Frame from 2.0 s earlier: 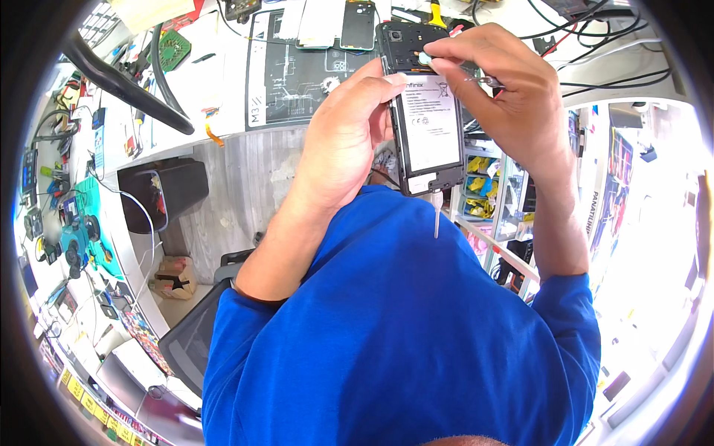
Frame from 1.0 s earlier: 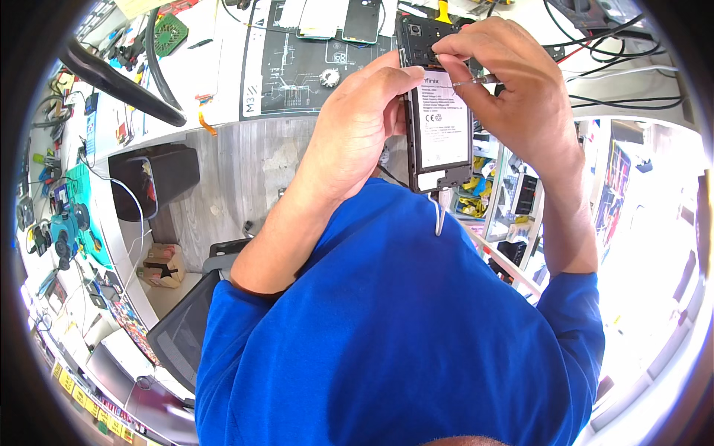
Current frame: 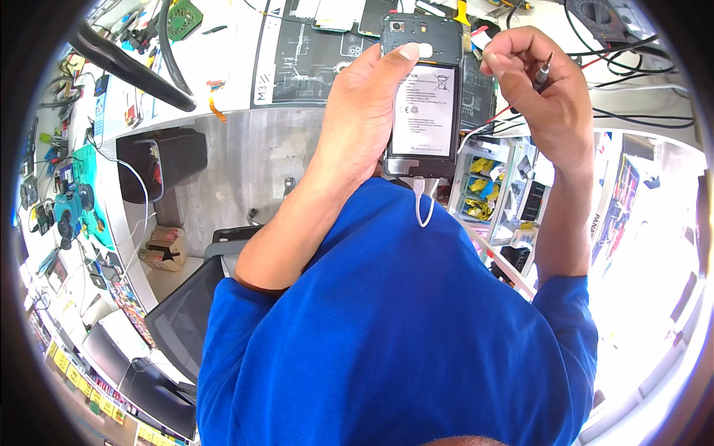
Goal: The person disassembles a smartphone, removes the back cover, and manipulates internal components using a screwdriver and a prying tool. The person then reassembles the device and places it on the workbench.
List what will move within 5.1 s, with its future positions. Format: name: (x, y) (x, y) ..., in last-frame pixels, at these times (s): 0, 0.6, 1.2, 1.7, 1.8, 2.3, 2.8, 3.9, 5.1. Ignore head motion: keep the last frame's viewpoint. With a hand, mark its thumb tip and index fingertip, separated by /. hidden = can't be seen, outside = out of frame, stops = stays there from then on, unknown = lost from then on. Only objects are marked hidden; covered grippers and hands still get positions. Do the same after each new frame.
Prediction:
black smartphone with exposed battery: (423, 96) (410, 89) (396, 87) (326, 89) (322, 101) (302, 131) (317, 189) (339, 131) (352, 143)
small silver screwdriver: (542, 74) (466, 57) (441, 67) (436, 60) (432, 62) (431, 60) (393, 58) hidden hidden
white charging cable: (427, 221) (432, 179) (424, 172) (399, 159) (397, 163) (390, 168) (402, 192) (389, 180) (410, 179)
left hand: (411, 46)/(428, 53) (400, 50)/(411, 52) (389, 53)/(402, 55) (303, 68)/(318, 58) (298, 83)/(310, 73) (273, 121)/(283, 108) (293, 188)/(297, 177) (323, 122)/(331, 114) (332, 134)/(341, 127)
right hand: (493, 65)/(487, 59) (440, 56)/(441, 61) (431, 67)/(429, 60) (418, 64)/(417, 63) (416, 66)/(415, 65) (417, 60)/(415, 59) (382, 65)/(375, 65) (349, 89)/(353, 86) (376, 82)/(382, 87)

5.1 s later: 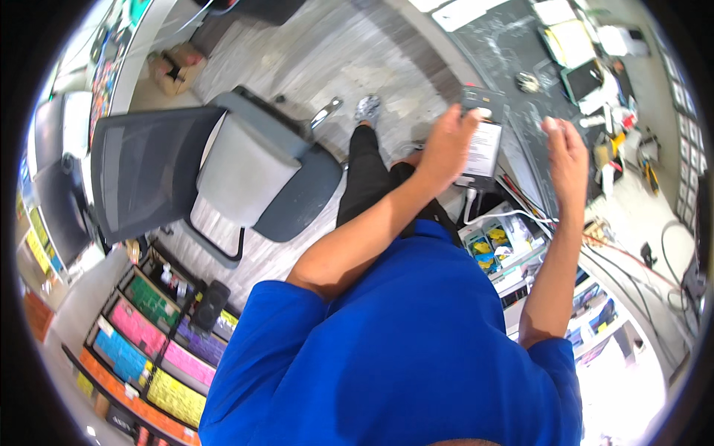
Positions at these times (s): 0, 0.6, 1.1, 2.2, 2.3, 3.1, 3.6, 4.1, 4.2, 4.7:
black smartphone with exposed battery: (480, 137) (445, 90) (456, 69) (564, 105) (575, 114) (639, 203) (658, 233) (657, 234) (656, 234) (652, 232)
small silver screwdriver: hidden (558, 95) (541, 79) (617, 121) (625, 131) (675, 235) (676, 288) (674, 291) (675, 290) (676, 280)
white charging cable: (496, 216) (488, 187) (486, 166) (541, 188) (551, 193) (604, 306) (623, 320) (620, 326) (618, 326) (612, 321)
left hand: (476, 113)/(482, 115) (440, 62)/(447, 59) (454, 40)/(460, 41) (576, 76)/(570, 91) (589, 85)/(585, 99) (661, 181)/(655, 182) (663, 240)/(665, 208) (668, 240)/(667, 208) (665, 240)/(665, 208) (659, 234)/(657, 207)
right hand: (549, 121)/(542, 127) (541, 85)/(541, 83) (525, 74)/(525, 74) (600, 93)/(592, 88) (606, 103)/(601, 94) (654, 180)/(661, 167) (653, 221)/(676, 211) stops

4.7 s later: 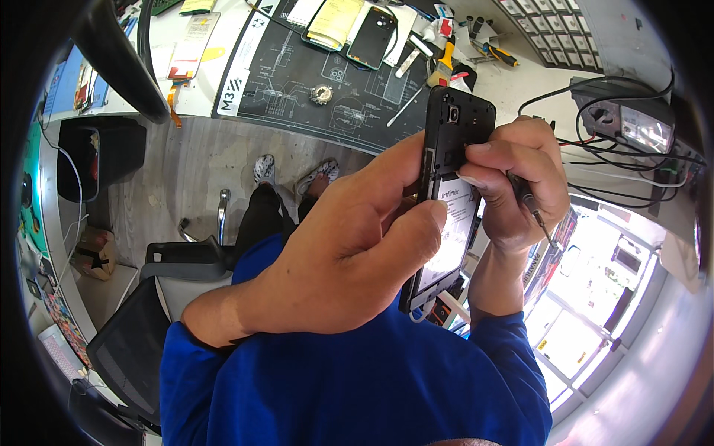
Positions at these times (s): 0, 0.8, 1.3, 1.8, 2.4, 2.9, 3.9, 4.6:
black smartphone with exposed battery: (450, 194) (443, 185) (442, 187) (438, 183) (441, 190) (442, 189) (445, 188) (427, 180)
small silver screwdriver: (529, 202) (524, 199) (525, 188) (499, 207) (516, 198) (517, 204) (516, 214) (544, 159)
white charging cable: (418, 319) (412, 312) (410, 306) (410, 305) (406, 310) (407, 315) (410, 313) (411, 305)
left hand: (436, 213)/(454, 154) (431, 199)/(453, 145) (428, 203)/(445, 151) (432, 198)/(455, 148) (427, 208)/(443, 151) (427, 207)/(446, 151) (437, 200)/(460, 143) (403, 174)/(432, 133)
right hand: (451, 172)/(468, 151) (443, 168)/(456, 139) (446, 165)/(458, 144) (439, 157)/(451, 137) (443, 158)/(461, 136) (443, 163)/(459, 140) (442, 168)/(463, 152) (519, 162)/(526, 116)

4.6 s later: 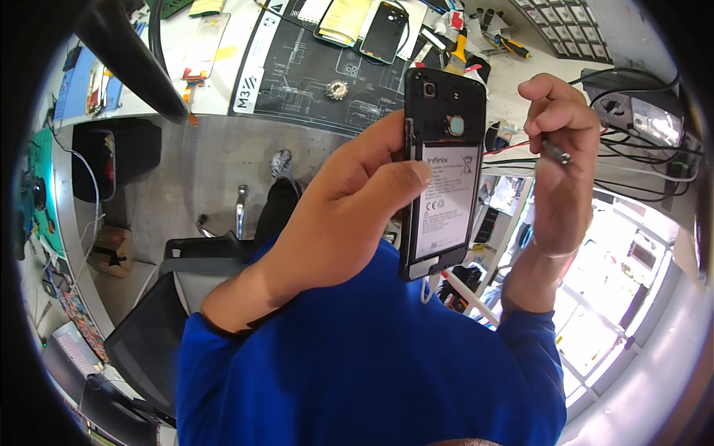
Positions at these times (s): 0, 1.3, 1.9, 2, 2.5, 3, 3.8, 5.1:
black smartphone with exposed battery: (443, 173) (445, 193) (439, 196) (428, 191) (429, 182) (425, 172) (428, 169) (419, 147)
small silver screwdriver: (556, 153) (524, 147) (508, 154) (495, 149) (486, 150) (492, 134) (491, 128) (501, 112)
white charging cable: (427, 294) (443, 318) (435, 315) (429, 308) (422, 300) (419, 298) (424, 293) (408, 274)
left hand: (420, 167)/(448, 128) (439, 168)/(456, 132) (447, 174)/(456, 130) (441, 171)/(451, 127) (436, 165)/(444, 132) (427, 158)/(438, 121) (433, 150)/(446, 120) (416, 87)/(430, 84)
right hand: (532, 156)/(538, 111) (556, 156)/(562, 147) (546, 180)/(550, 170) (541, 179)/(545, 167) (542, 184)/(547, 170) (542, 182)/(548, 169) (535, 178)/(549, 165) (489, 131)/(474, 121)

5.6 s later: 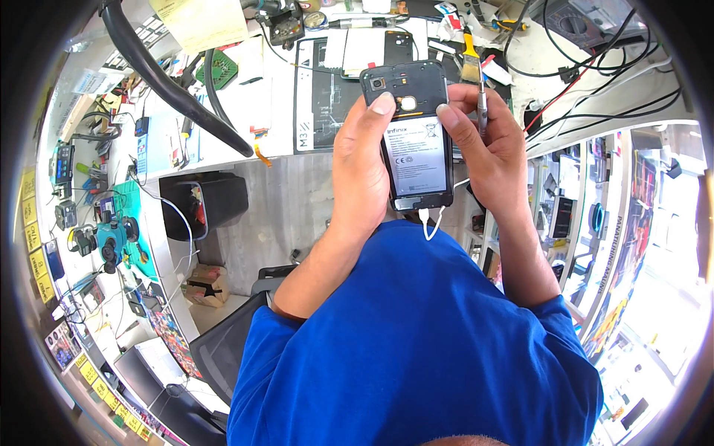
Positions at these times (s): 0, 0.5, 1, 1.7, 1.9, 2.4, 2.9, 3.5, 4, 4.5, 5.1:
black smartphone with exposed battery: (411, 134) (441, 146) (458, 148) (461, 145) (455, 133) (450, 108) (461, 92) (459, 87) (475, 94) (468, 133) (459, 156)
small silver screwdriver: (482, 107) (503, 121) (517, 131) (513, 131) (519, 128) (484, 128) (513, 117) (525, 122) (527, 123) (502, 155) (507, 258)
white charging cable: (432, 234) (462, 244) (492, 247) (493, 236) (502, 232) (499, 219) (496, 205) (492, 197) (494, 195) (548, 160) (495, 235)
left hand: (378, 98)/(405, 91) (424, 113)/(435, 101) (450, 118)/(451, 102) (462, 116)/(455, 100) (445, 105)/(442, 87) (433, 103)/(442, 80) (454, 89)/(437, 54) (480, 91)/(445, 55) (479, 97)/(470, 82) (471, 125)/(440, 84) (420, 134)/(497, 95)
right hand: (443, 112)/(447, 95) (466, 128)/(467, 105) (480, 143)/(480, 109) (480, 142)/(482, 110) (481, 145)/(493, 104) (453, 158)/(469, 109) (479, 144)/(470, 100) (490, 132)/(484, 109) (504, 124)/(494, 116) (500, 155)/(493, 147) (487, 242)/(490, 215)

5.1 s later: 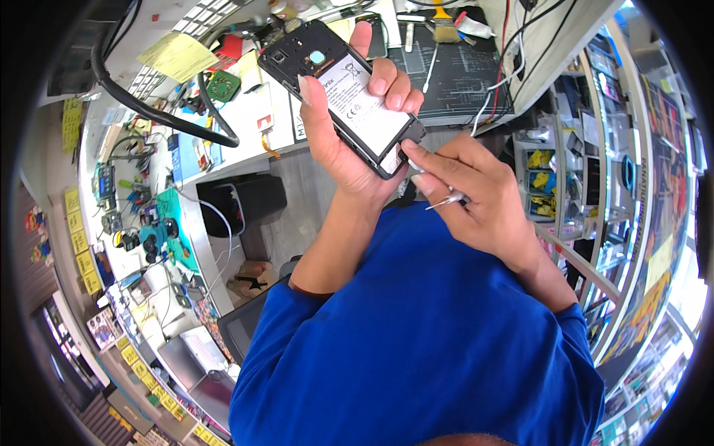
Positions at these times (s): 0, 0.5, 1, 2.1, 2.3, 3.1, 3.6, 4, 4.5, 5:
black smartphone with exposed battery: (341, 97) (335, 100) (337, 102) (384, 84) (383, 86) (391, 83) (375, 80) (376, 84) (387, 81) (383, 80)
small silver screwdriver: (451, 198) (470, 197) (470, 162) (510, 184) (495, 195) (491, 122) (447, 94) (441, 93) (450, 92) (447, 90)
white charging cable: (417, 169) (424, 211) (421, 211) (480, 204) (449, 166) (435, 161) (398, 166) (389, 170) stops
left hand: (283, 91)/(373, 32) (275, 81)/(371, 30) (280, 83)/(365, 43) (318, 45)/(413, 6) (322, 47)/(404, 15) (367, 54)/(381, 43) (381, 81)/(351, 48) (385, 86)/(350, 47) (395, 83)/(361, 46) (391, 82)/(355, 46)
right hand: (424, 183)/(409, 149) (422, 173)/(407, 145) (414, 157)/(402, 138) (462, 148)/(445, 132) (457, 172)/(443, 143) (454, 111)/(423, 115) (411, 86)/(406, 103) (406, 85)/(406, 102) (416, 84)/(414, 100) (413, 84)/(412, 99)

